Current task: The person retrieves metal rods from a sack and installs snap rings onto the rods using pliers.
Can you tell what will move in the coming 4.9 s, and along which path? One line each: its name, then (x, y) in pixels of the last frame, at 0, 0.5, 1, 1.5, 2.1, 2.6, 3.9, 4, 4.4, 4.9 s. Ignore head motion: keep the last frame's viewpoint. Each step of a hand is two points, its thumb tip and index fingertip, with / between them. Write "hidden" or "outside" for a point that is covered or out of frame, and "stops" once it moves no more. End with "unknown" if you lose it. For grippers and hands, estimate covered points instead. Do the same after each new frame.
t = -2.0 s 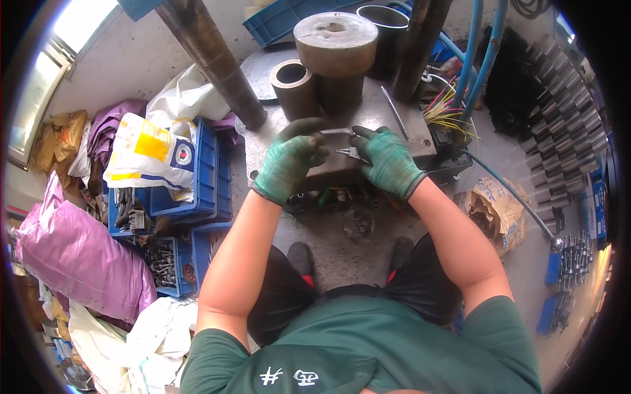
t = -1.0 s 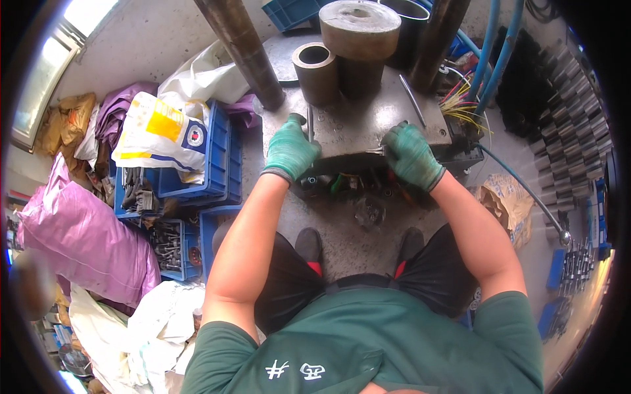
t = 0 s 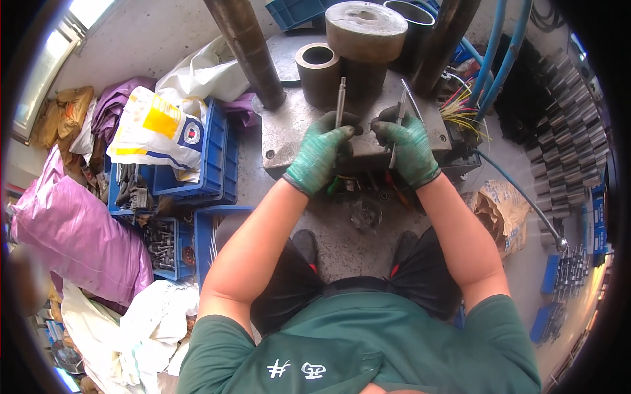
metal snap ring pliers: (400, 116) (390, 117) (375, 115) (404, 108) (363, 136) (363, 136) (375, 156) (374, 156) (369, 152) (372, 148)
steel rod: (340, 110) (344, 118) (322, 112) (317, 112) (315, 114) (314, 113) (359, 137) (358, 137) (348, 125) (334, 117)
left hand: (350, 129)/(353, 118) (364, 133)/(364, 124) (343, 129)/(341, 120) (334, 126)/(337, 126) (330, 125)/(332, 126) (329, 125)/(333, 126) (337, 143)/(356, 135) (336, 144)/(356, 136) (331, 133)/(349, 121) (324, 127)/(338, 108)
right hand: (377, 126)/(379, 119) (370, 131)/(373, 100) (376, 128)/(374, 107) (401, 119)/(392, 110) (388, 146)/(363, 121) (389, 145)/(364, 122) (391, 172)/(374, 147) (390, 173)/(373, 148) (375, 173)/(366, 144) (377, 171)/(364, 153)

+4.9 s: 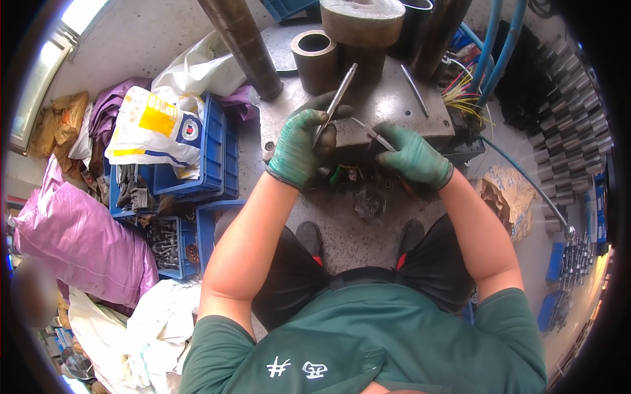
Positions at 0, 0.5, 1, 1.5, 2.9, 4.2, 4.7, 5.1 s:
metal snap ring pliers: (375, 135) (368, 144) (411, 115) (395, 115) (402, 108) (388, 139) (423, 100) (431, 81)
steel rod: (334, 104) (314, 86) (355, 102) (346, 101) (356, 106) (361, 128) (281, 101) (287, 89)
left hand: (325, 115)/(338, 96) (320, 107)/(322, 82) (360, 126)/(359, 120) (356, 120)/(360, 122) (339, 119)/(346, 108) (350, 123)/(363, 128) (275, 116)/(281, 99) (285, 108)/(287, 94)
right hand: (381, 159)/(367, 141) (378, 147)/(380, 137) (386, 131)/(391, 124) (385, 136)/(380, 114) (402, 125)/(401, 103) (397, 156)/(384, 130) (423, 106)/(428, 92) (425, 100)/(429, 72)

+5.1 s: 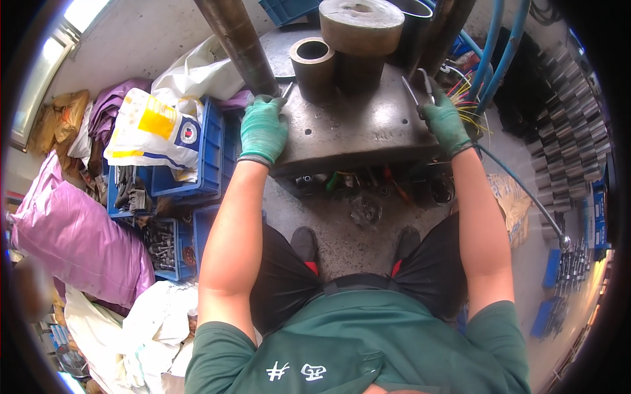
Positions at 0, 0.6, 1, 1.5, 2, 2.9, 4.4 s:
metal snap ring pliers: (429, 90) (400, 123) (407, 119) (398, 117) (365, 139) (366, 135) (379, 155)
steel rod: (285, 96) (278, 110) stops
steel rod: (411, 95) (346, 135) (307, 124) (350, 162) (312, 120) (317, 117) (360, 140)
left hand: (282, 114)/(285, 100) (331, 138)/(344, 118) (306, 132)/(295, 122) (333, 156)/(335, 147) (325, 130)/(325, 130) (326, 129)/(330, 127) (342, 147)/(356, 137)
right hand: (422, 108)/(427, 80) (394, 138)/(382, 124) (397, 125)/(389, 116) (394, 142)/(388, 114) (385, 155)/(371, 126) (387, 151)/(372, 127) (398, 178)/(375, 156)

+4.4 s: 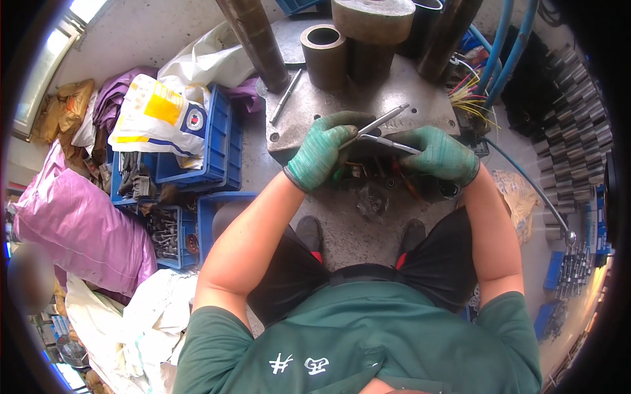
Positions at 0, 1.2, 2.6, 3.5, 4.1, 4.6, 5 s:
metal snap ring pliers: (388, 143) (355, 137) (404, 88) (392, 103) (410, 83) (371, 118) (370, 120)
steel rod: (371, 126) (297, 79) (326, 95) (352, 100) (322, 96) stops
left hand: (352, 133)/(365, 125) (297, 96)/(310, 73) (340, 115)/(339, 100) (361, 121)/(364, 111) (339, 110)/(341, 105) (333, 110)/(333, 113) (336, 111)/(337, 112)
right hand: (408, 166)/(384, 144) (368, 141)/(360, 123) (387, 101)/(389, 91) (374, 116)/(376, 91) (392, 97)/(399, 80) (398, 135)/(377, 105) (397, 132)/(375, 107)

